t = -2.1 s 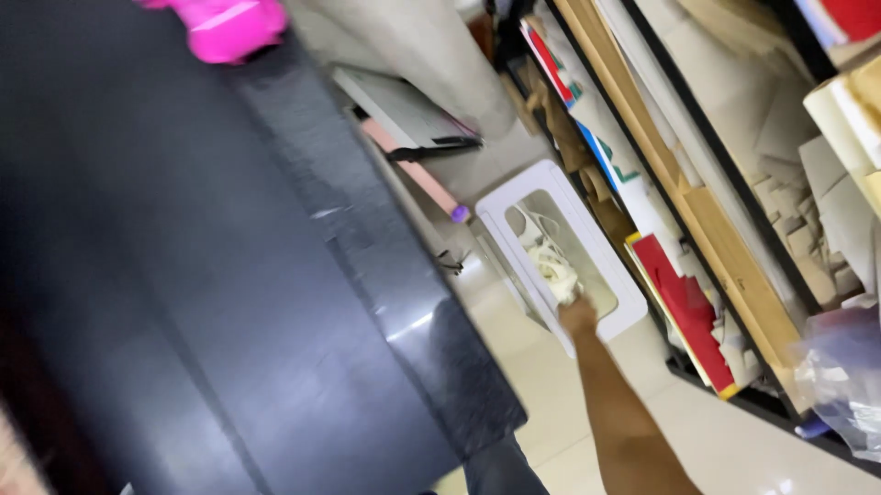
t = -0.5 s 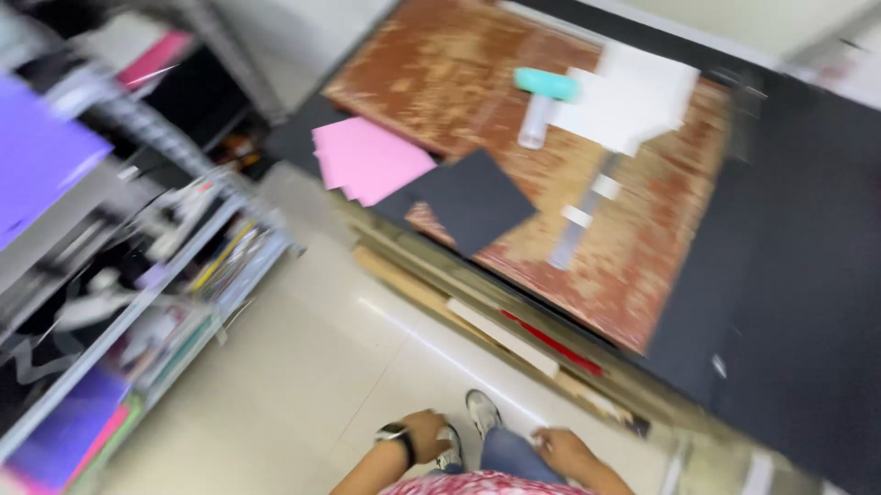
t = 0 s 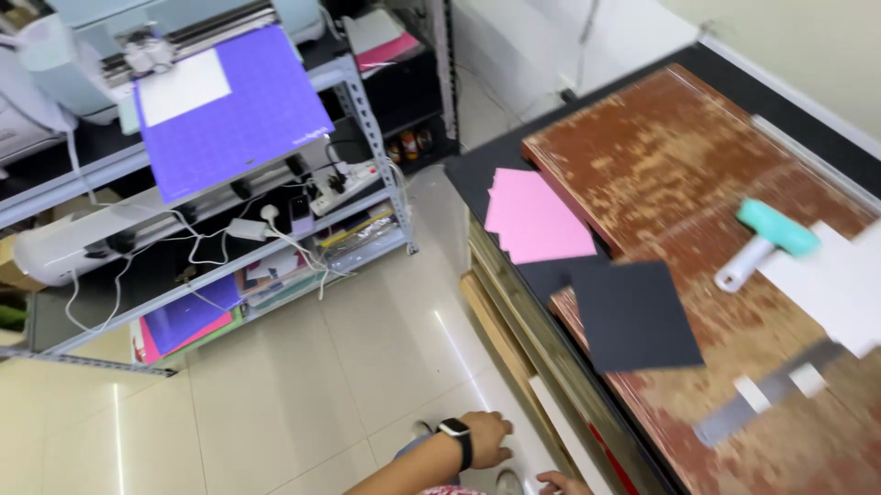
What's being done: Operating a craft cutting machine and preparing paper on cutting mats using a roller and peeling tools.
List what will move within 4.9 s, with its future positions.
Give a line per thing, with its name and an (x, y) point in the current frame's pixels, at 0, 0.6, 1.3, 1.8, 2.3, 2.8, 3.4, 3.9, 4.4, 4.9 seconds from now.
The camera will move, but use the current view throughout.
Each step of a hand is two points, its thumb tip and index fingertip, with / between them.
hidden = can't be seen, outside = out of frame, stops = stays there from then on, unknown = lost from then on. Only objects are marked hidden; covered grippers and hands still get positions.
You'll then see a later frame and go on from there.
purple gridded cutting mat: (231, 110) (231, 110) (231, 110) (243, 113) (249, 115) (226, 107) (300, 109) (584, 123) (607, 164) (600, 161)
white paper sheet with circular cutout: (183, 87) (183, 87) (183, 87) (185, 81) (189, 85) (175, 77) (290, 82) (437, 110) (562, 134) (669, 154)
left hand: (514, 454)/(511, 430) (269, 308)/(271, 306) (165, 203)/(178, 203) (154, 134)/(165, 134) (166, 131)/(172, 137) (181, 130)/(179, 126) (258, 73)/(282, 78) (586, 122)/(612, 108) (647, 169)/(664, 168) (633, 154)/(644, 156)
right hand: (531, 494)/(526, 477) (356, 149)/(358, 122) (292, 18)/outside (293, 20)/outside (301, 4)/outside (170, 123)/(174, 75) (293, 77)/(322, 51) (614, 132)/(609, 131) (660, 211)/(646, 205) (658, 212)/(643, 205)

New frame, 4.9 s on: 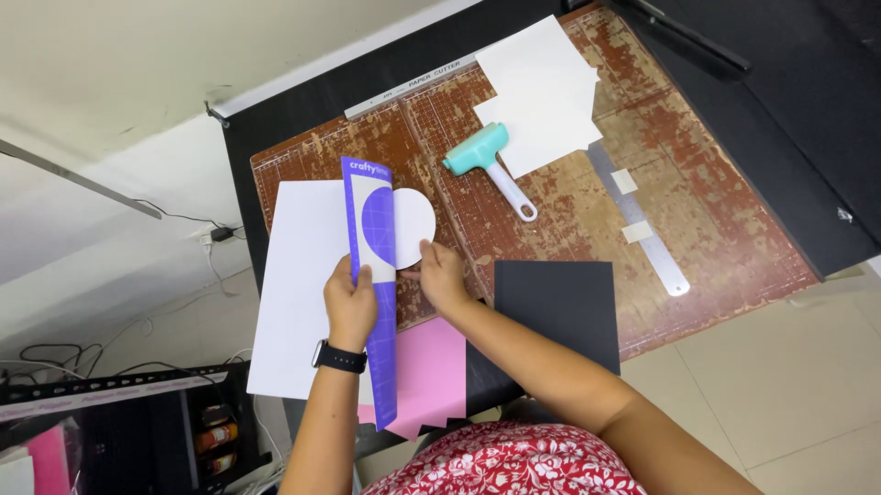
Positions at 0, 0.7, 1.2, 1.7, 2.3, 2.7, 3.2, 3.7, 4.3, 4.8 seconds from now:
purple gridded cutting mat: (351, 289) (316, 283) (216, 281) (199, 276) (350, 327) (342, 329) (307, 290) (332, 309) (283, 297) (352, 310)
white paper sheet with circular cutout: (372, 227) (323, 219) (199, 203) (129, 247) (262, 264) (263, 259) (311, 164) (279, 217) (185, 174) (220, 156)
white paper circle: (410, 227) (429, 229) (636, 168) (654, 204) stops
thin curved white paper scrap: hidden hidden hidden hidden hidden hidden (384, 122) (854, 129) (775, 181) (775, 181)
left hand: (364, 266)/(367, 253) (313, 261)/(316, 251) (162, 280)/(152, 254) (98, 363)/(76, 334) (256, 355)/(205, 310) (282, 356)/(230, 297) (209, 365)/(147, 318) (245, 341)/(205, 300) (214, 378)/(141, 311) (236, 377)/(171, 316)
right hand: (425, 243)/(411, 252) (452, 244)/(437, 249) (642, 216)/(639, 189) (311, 348)/(286, 276) (217, 344)/(206, 290) (252, 303)/(228, 277) (441, 58)/(441, 68) (871, 163)/(850, 161) (321, 249)/(312, 216) (373, 83)/(348, 81)

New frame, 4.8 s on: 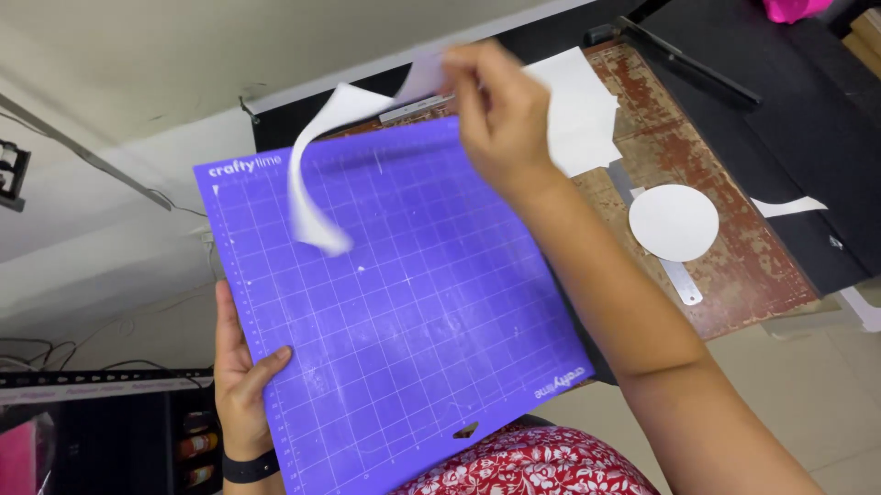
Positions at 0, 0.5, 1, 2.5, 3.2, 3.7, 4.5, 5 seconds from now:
purple gridded cutting mat: (392, 296) (380, 291) (394, 261) (428, 257) (428, 257) (428, 257) (427, 256) (416, 260)
white paper sheet with circular cutout: (337, 117) (630, 165) (779, 190) stops
white square paper sheet: (575, 96) (575, 96) (575, 96) (370, 234) stops
teal roller with white handle: (517, 169) (517, 169) (517, 169) (517, 169) (517, 169) (517, 169) (397, 246) (320, 207)
left hand: (284, 349)/(221, 286) (297, 321)/(258, 288) (337, 294)/(306, 279) (334, 256)/(322, 245) (325, 252)/(318, 243) (327, 253)/(319, 244) (382, 359)/(382, 360) (376, 358)/(377, 363)

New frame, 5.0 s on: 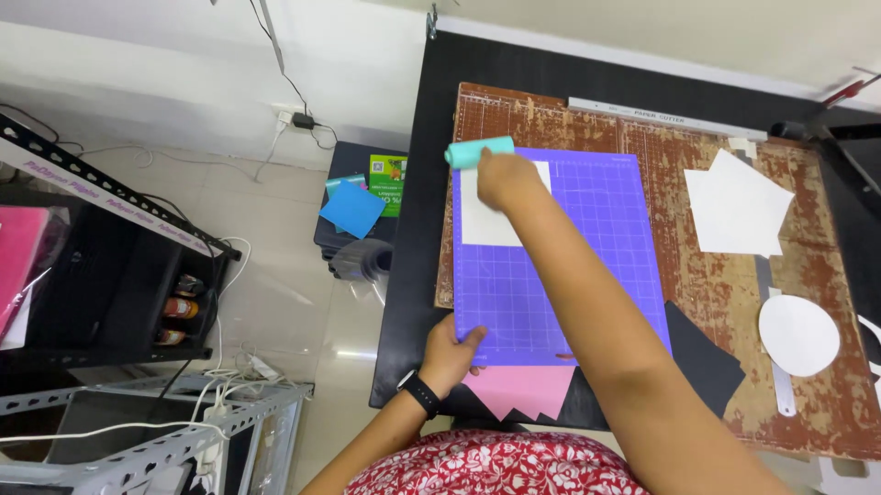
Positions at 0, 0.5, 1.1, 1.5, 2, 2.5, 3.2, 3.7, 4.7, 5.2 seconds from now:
purple gridded cutting mat: (553, 252) (543, 255) (509, 229) outside outside outside outside outside stops
white square paper sheet: (504, 206) (504, 206) (448, 164) outside outside outside outside outside stops
teal roller with white handle: (480, 154) (530, 211) (661, 174) hidden hidden hidden hidden hidden hidden hidden
left hand: (484, 326)/(480, 330) (477, 327)/(475, 328) (444, 350)/(432, 322) outside outside outside outside outside outside outside
right hand: (491, 182)/(490, 161) (544, 240)/(541, 210) (648, 200)/(659, 205) unknown

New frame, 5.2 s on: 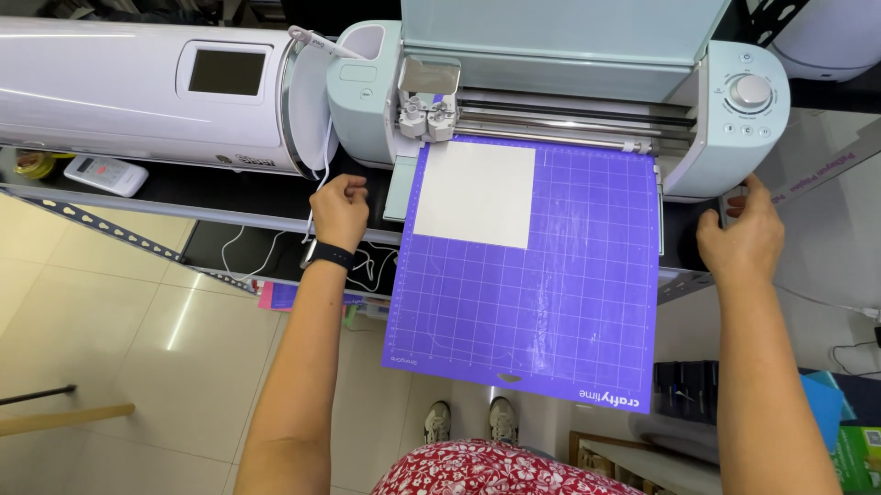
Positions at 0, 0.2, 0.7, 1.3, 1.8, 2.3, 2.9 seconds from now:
right hand: (717, 215)/(745, 177) (714, 215)/(742, 179) (706, 218)/(733, 190) (696, 213)/(721, 198) (697, 215)/(720, 199) (694, 215)/(724, 194) (714, 209)/(774, 142)

